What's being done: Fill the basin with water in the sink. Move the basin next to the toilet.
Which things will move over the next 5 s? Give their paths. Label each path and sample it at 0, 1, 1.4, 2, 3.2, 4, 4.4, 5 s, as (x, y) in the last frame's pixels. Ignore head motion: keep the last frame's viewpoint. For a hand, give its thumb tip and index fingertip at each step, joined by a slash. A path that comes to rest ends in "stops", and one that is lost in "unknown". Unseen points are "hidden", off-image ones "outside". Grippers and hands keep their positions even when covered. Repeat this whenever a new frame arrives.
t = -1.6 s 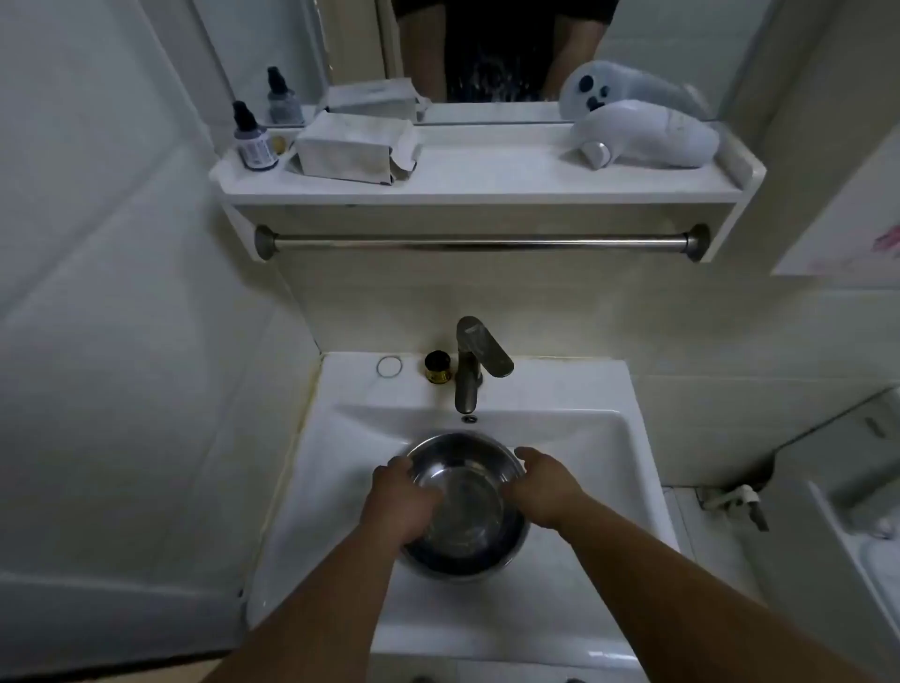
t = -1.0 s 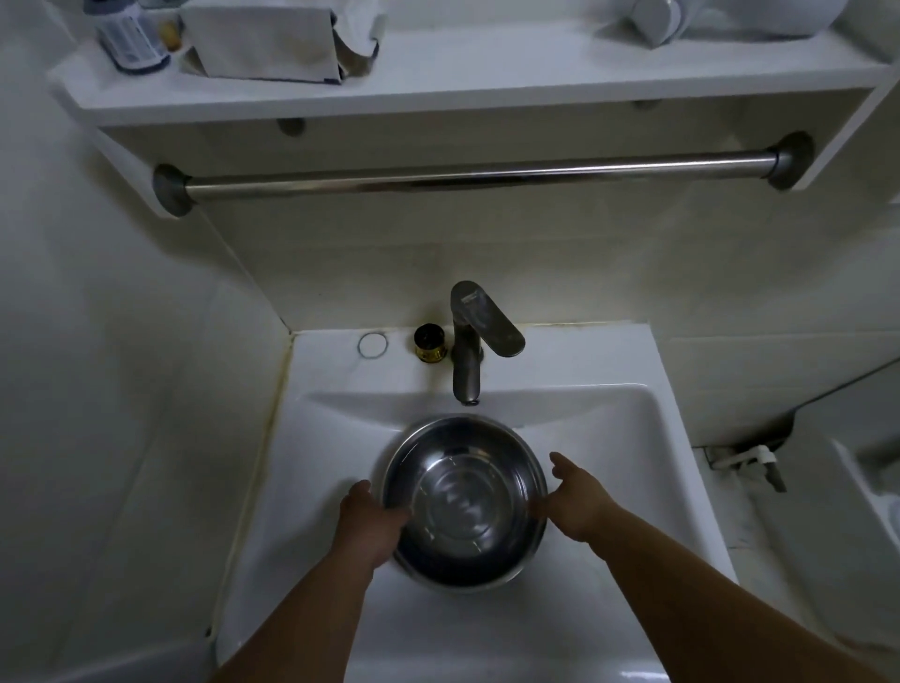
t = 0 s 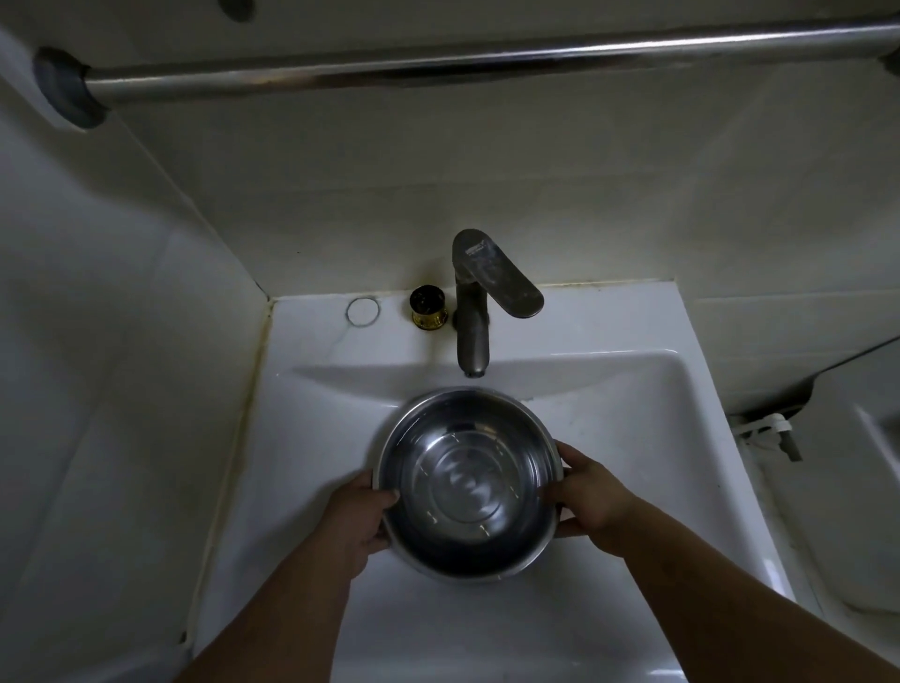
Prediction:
round stainless steel basin: (468, 483) (467, 485) (470, 491) (539, 531) outside outside outside outside
left hand: (395, 499)/(399, 479) (390, 508)/(403, 479) (389, 515)/(404, 485) (435, 567)/(455, 530) (725, 678)/(754, 616) outside outside outside
right hand: (544, 505)/(531, 447) (543, 514)/(522, 457) (551, 521)/(527, 460) (640, 564)/(605, 486) outside outside outside outside

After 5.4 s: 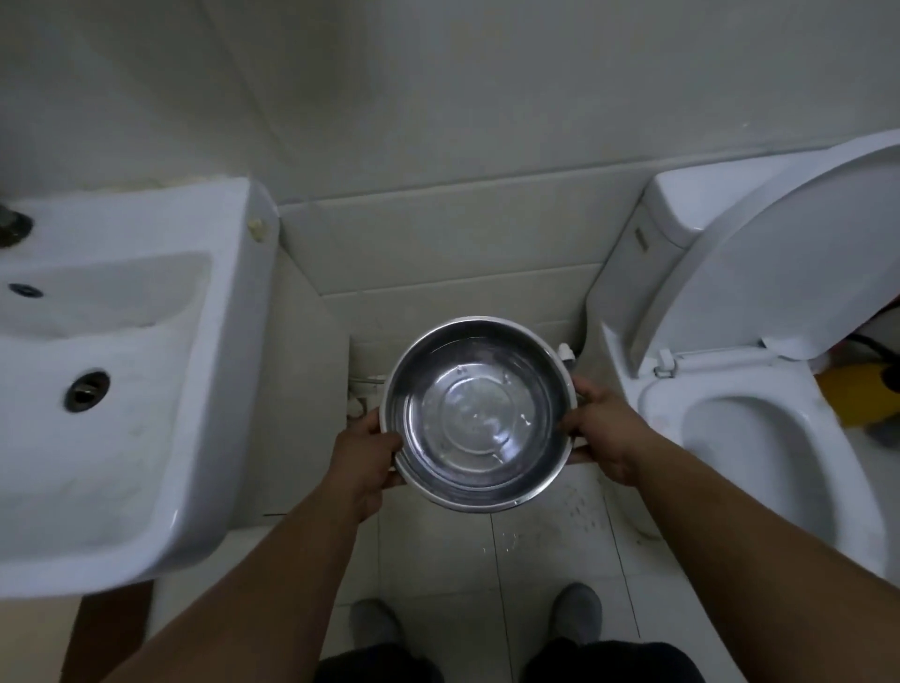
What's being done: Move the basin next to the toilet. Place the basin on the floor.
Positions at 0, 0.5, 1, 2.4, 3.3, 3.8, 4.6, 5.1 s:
round stainless steel basin: (478, 413) (474, 412) (467, 421) (450, 426) (448, 423) stops
right hand: (563, 435)/(545, 374) (529, 417)/(526, 373) (515, 396)/(503, 397) (499, 428)/(481, 404) (495, 431)/(486, 396) stops

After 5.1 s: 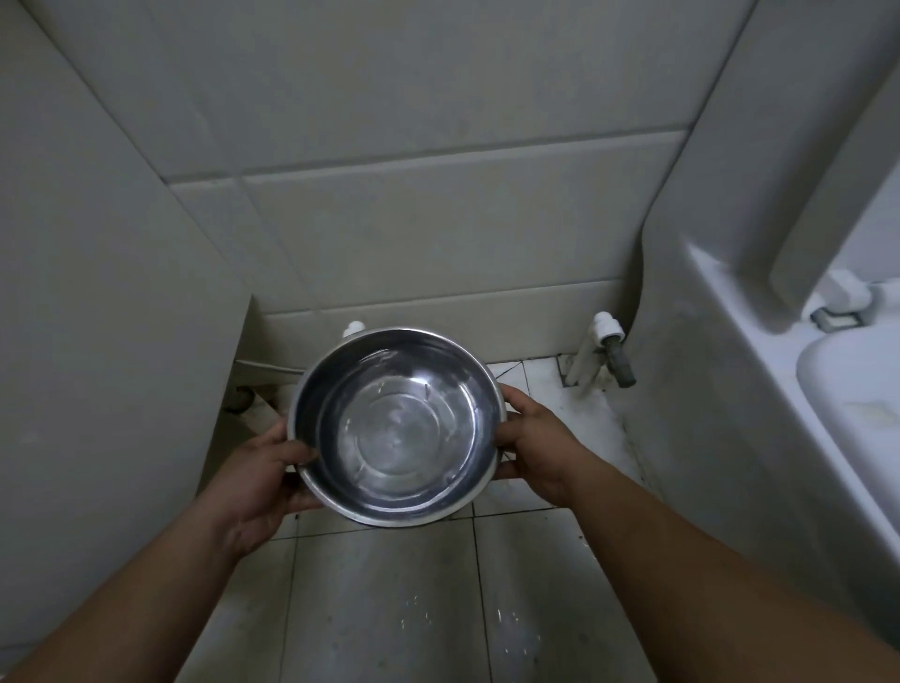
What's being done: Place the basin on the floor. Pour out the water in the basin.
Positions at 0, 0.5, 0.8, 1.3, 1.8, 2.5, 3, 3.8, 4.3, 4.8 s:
round stainless steel basin: (397, 427) (401, 420) (400, 421) (391, 419) (383, 412) (372, 402) (376, 401) (397, 398) (460, 430) (432, 459)
left hand: (318, 460)/(334, 412) (326, 457)/(343, 416) (325, 456)/(343, 416) (316, 448)/(334, 404) (304, 437)/(320, 400) (298, 431)/(309, 401) (302, 428)/(308, 407) (334, 436)/(332, 397) (410, 481)/(403, 435) (387, 514)/(385, 471)
right hand: (489, 448)/(472, 392) (494, 440)/(478, 383) (493, 441)/(475, 386) (487, 440)/(467, 388) (478, 430)/(461, 390) (471, 420)/(455, 402) (470, 420)/(452, 399) (491, 405)/(473, 389) (544, 424)/(523, 408) (510, 453)/(491, 444)

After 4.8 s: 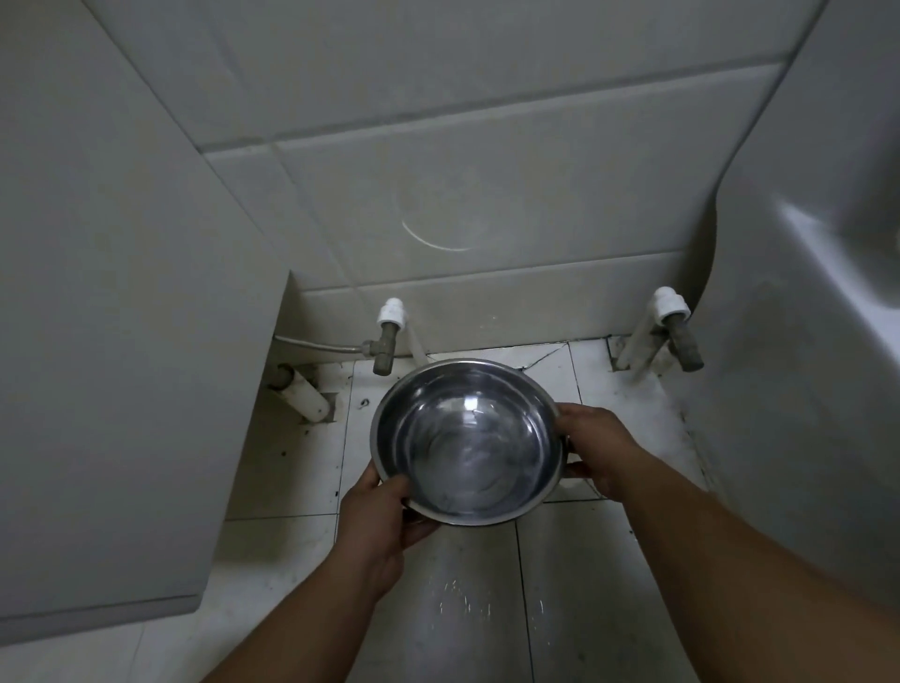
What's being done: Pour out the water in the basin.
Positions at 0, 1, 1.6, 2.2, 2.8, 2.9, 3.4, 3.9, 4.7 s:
left hand: (421, 496)/(419, 452) (403, 477)/(401, 442) (402, 470)/(405, 440) (405, 461)/(410, 440) (405, 450)/(406, 436) (407, 449)/(408, 437) (423, 430)/(409, 429) (416, 430)/(407, 427) (413, 429)/(407, 426)
right hand: (552, 439)/(532, 429) (530, 442)/(518, 440) (534, 444)/(520, 438) stops

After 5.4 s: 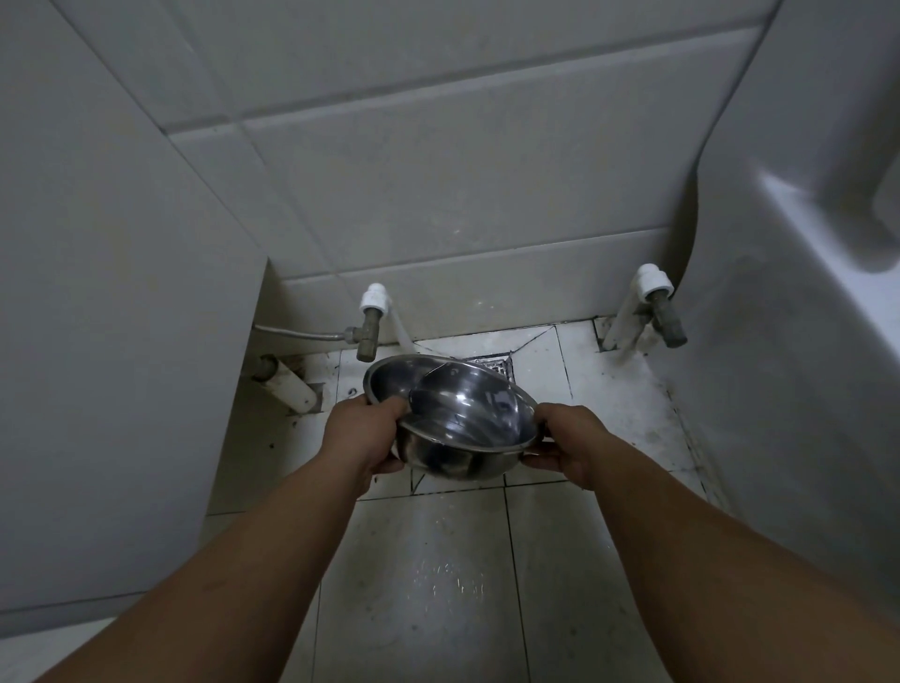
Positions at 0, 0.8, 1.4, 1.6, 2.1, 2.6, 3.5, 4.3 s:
round stainless steel basin: (456, 415) (464, 408) (459, 392) (456, 385) (455, 365) (453, 349) (451, 328) (460, 334)
left hand: (398, 403)/(399, 405) (417, 382)/(412, 389) (419, 351)/(410, 363) (427, 334)/(406, 339) (448, 304)/(396, 301) (462, 288)/(413, 277) (477, 280)/(431, 237) (503, 298)/(455, 239)
right hand: (533, 431)/(519, 427) (541, 431)/(527, 427) (527, 428)/(516, 421) (520, 431)/(510, 422) (507, 425)/(495, 413) (488, 426)/(478, 412) (477, 422)/(459, 401) (481, 433)/(460, 405)

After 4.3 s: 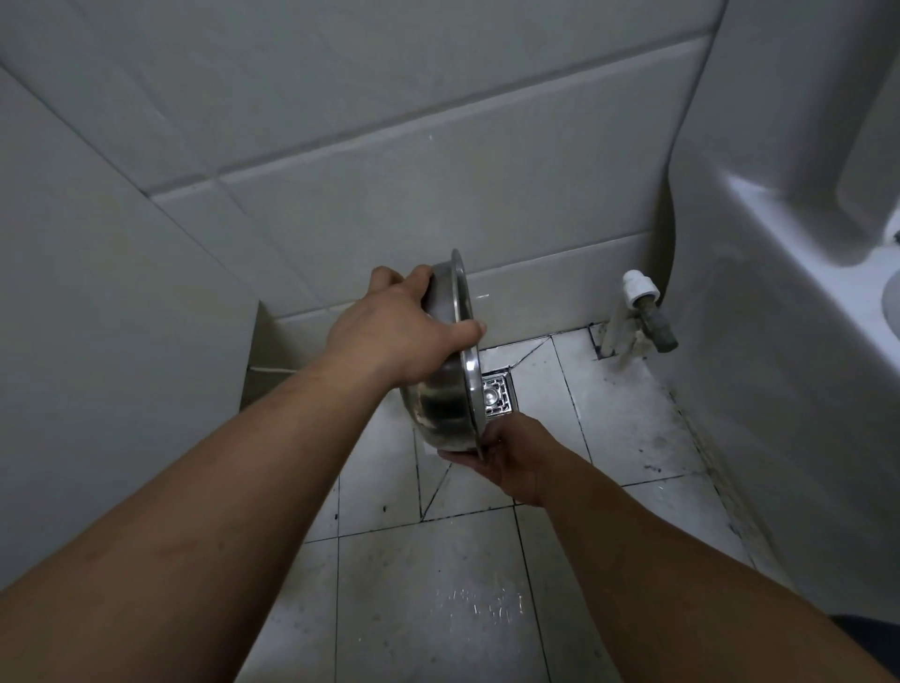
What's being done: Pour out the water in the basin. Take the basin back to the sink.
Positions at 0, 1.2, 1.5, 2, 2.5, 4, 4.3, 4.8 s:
round stainless steel basin: (449, 359) (452, 354) (458, 352) (460, 361) (472, 334) (468, 325) (466, 327) (461, 330)
left hand: (482, 322)/(433, 268) (436, 347)/(409, 289) (403, 377)/(384, 324) (397, 415)/(391, 363) (405, 387)/(396, 346) (397, 371)/(392, 342) (395, 373)/(389, 342) (393, 377)/(387, 343)
right hand: (480, 455)/(458, 427) (508, 434)/(490, 418) (549, 386)/(529, 376) (551, 366)/(546, 339) (557, 354)/(556, 309) (554, 346)/(551, 305) stops

